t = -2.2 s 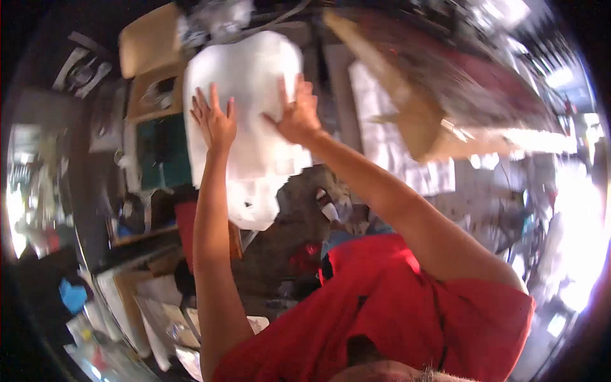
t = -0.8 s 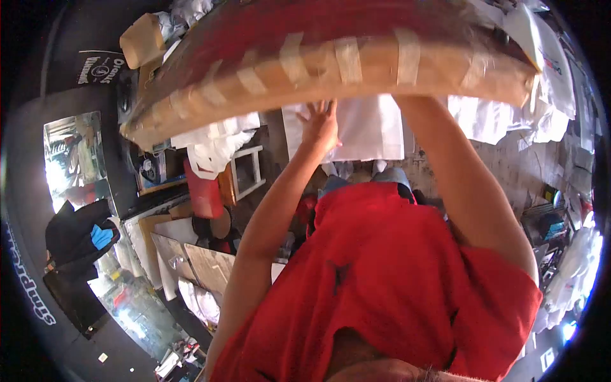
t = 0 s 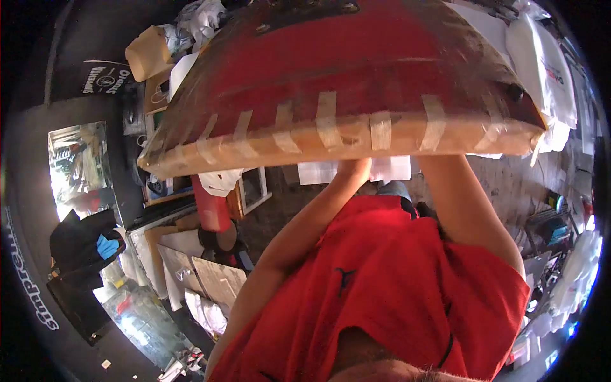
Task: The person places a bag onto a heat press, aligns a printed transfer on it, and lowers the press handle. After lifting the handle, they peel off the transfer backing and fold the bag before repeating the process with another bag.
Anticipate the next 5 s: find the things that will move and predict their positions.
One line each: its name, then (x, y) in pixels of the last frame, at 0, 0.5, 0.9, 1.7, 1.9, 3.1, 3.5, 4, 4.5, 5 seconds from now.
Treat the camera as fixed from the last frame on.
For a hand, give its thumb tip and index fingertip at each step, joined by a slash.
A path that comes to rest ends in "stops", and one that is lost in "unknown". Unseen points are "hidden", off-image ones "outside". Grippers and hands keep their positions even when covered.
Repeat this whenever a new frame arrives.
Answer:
white fabric tote bag: (325, 170) (329, 142) (364, 135) (379, 138) (346, 133) stops
clear DepEd logo transfer sheet: hidden hidden hidden hidden hidden hidden (364, 108) (348, 105) stops
clear DepEd logo transfer sheet: hidden hidden hidden hidden hidden hidden (366, 106) (353, 105) (361, 101) (431, 82)
left hand: (371, 170)/(372, 129) (369, 157)/(371, 112) (367, 115)/(346, 74) (380, 146)/(363, 113) (380, 146)/(364, 113) (380, 147)/(362, 106) (322, 115)/(328, 112) (313, 105)/(306, 106) (299, 105)/(303, 103) (306, 101)/(303, 98)
right hand: (386, 87)/(387, 70) (359, 94)/(362, 77) (388, 78)/(393, 63) (422, 69)/(441, 67) (432, 63)/(440, 64) (434, 75)/(438, 74) (331, 125)/(330, 115) (379, 113)/(399, 103) (407, 94)/(411, 96) (451, 88)/(459, 87)

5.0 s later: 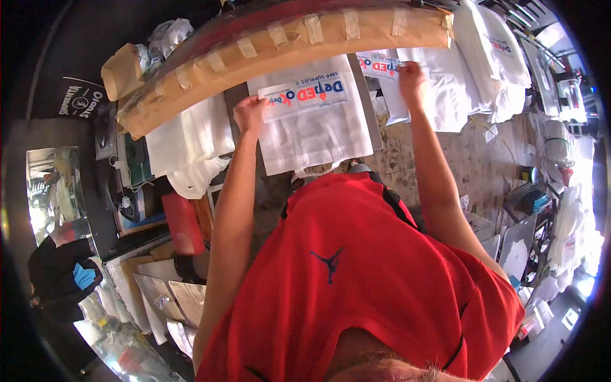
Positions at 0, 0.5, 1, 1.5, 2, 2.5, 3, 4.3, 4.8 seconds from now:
red heat press lid with handle: (277, 19) (277, 19) (277, 19) (277, 19) (277, 19) (277, 19) (277, 19) (277, 19) (289, 48)
left hand: (267, 97)/(264, 95) (274, 101)/(262, 94) (321, 133)/(303, 108) (259, 137)/(253, 139) (261, 140)/(257, 141) (260, 141)/(258, 142) (315, 134)/(304, 114) unknown
right hand: (396, 66)/(403, 65) (328, 124)/(337, 99) (327, 123)/(339, 96) (358, 116)/(367, 115) (357, 115)/(364, 114) (354, 115)/(360, 108) (345, 111)/(348, 96) (395, 230)/(393, 217) unknown

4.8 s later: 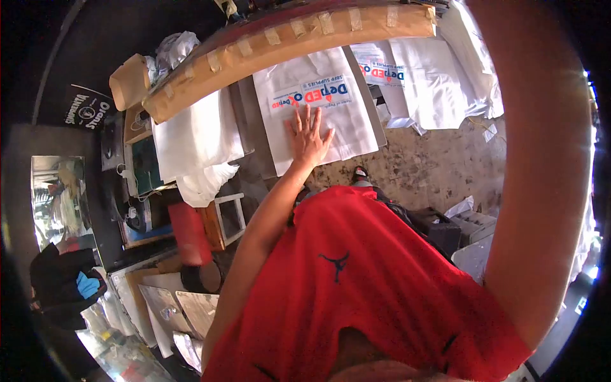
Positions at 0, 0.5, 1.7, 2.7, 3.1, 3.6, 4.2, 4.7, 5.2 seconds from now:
red heat press lid with handle: (276, 63) (305, 72) (307, 98) (308, 82) (306, 87) stops

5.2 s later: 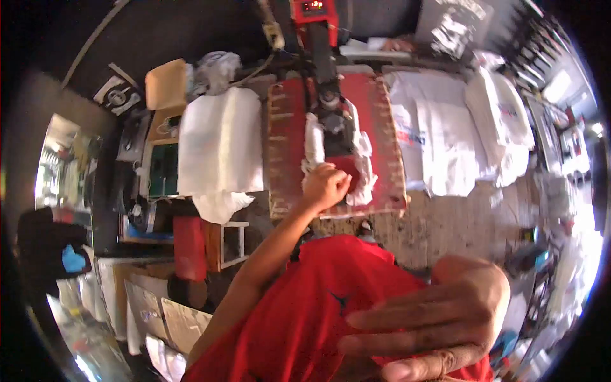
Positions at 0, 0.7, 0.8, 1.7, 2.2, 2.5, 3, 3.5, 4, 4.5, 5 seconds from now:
red heat press lid with handle: (334, 141) (335, 143) (334, 144) (337, 140) (337, 142) (336, 143) (341, 145) (341, 145) (341, 145) (338, 142) (342, 151)
left hand: (349, 173)/(342, 177) (349, 128)/(346, 120) (347, 128)/(345, 120) (345, 133)/(345, 119) (345, 133)/(346, 119) (345, 132)/(345, 119) (345, 132)/(347, 118) (347, 132)/(350, 120) (350, 130)/(349, 117) (336, 115)/(308, 101) (329, 113)/(319, 113)
right hand: (416, 360)/(372, 361) (331, 186)/(336, 187) (331, 186)/(335, 187) (331, 187)/(337, 187) (331, 186)/(337, 188) (331, 187)/(336, 188) (400, 237)/(403, 245) (405, 289)/(396, 301) (380, 231)/(381, 225) (320, 202)/(331, 189) (317, 211)/(336, 195)

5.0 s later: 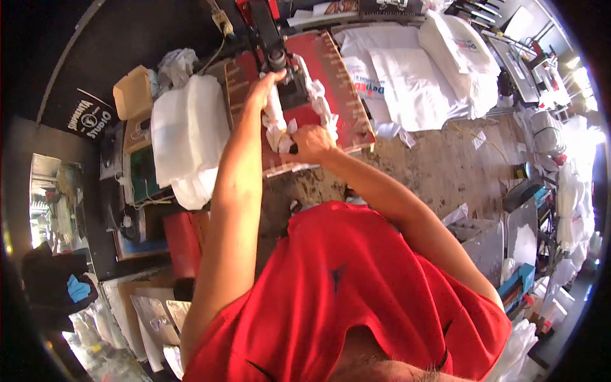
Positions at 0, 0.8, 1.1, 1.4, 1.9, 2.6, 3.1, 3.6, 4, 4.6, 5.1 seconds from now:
white fabric tote bag: hidden hidden hidden (298, 129) (298, 129) (298, 129) (298, 129) (286, 107) (230, 122) (137, 192) (147, 144)
clear DepEd logo transfer sheet: hidden hidden hidden hidden hidden hidden (302, 109) (302, 109) (278, 143) hidden hidden
red heat press lid with handle: (296, 97) (276, 42) stops
left hand: (280, 71)/(272, 75) (253, 121)/(263, 126) (267, 185)/(273, 188) (267, 170)/(271, 177) (263, 170)/(267, 173) (285, 154)/(278, 149) (284, 130)/(277, 121) (337, 158)/(337, 132) (225, 172)/(230, 166) (137, 242)/(139, 232) (158, 184)/(160, 181)
right hand: (283, 157)/(299, 140) (330, 183)/(327, 178) (357, 149)/(354, 154) (357, 142)/(355, 148) (356, 142)/(353, 147) (343, 141)/(342, 132) (334, 115)/(330, 108) (350, 134)/(357, 141) (333, 131)/(335, 110) (159, 171)/(162, 153) (157, 107)/(157, 90)

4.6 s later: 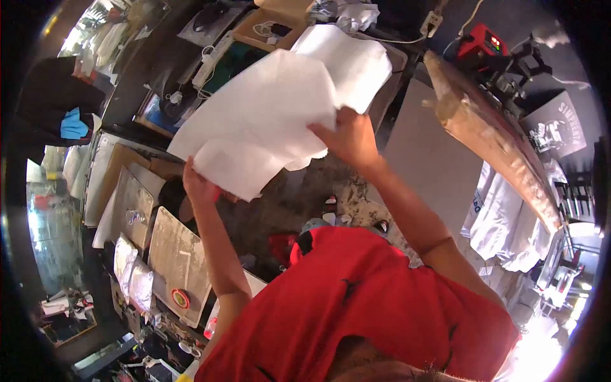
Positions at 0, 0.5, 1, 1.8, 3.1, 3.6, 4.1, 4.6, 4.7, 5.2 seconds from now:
white fabric tote bag: (260, 119) (306, 72) (323, 74) (325, 79) (325, 89) stops
left hand: (193, 154)/(203, 144) (262, 109)/(266, 106) (280, 107)/(280, 108) (293, 104)/(284, 96) (322, 66)/(305, 48) (321, 63)/(305, 48) (422, 222)/(430, 209) (426, 234)/(434, 210) stops
right hand: (316, 129)/(331, 111) (345, 45)/(362, 31) (359, 86)/(372, 90) (367, 79)/(370, 83) (331, 84)/(347, 67) (360, 105)/(374, 92) (479, 233)/(475, 232) (473, 237)/(468, 241) (477, 238)/(470, 241) (492, 240)/(490, 241)

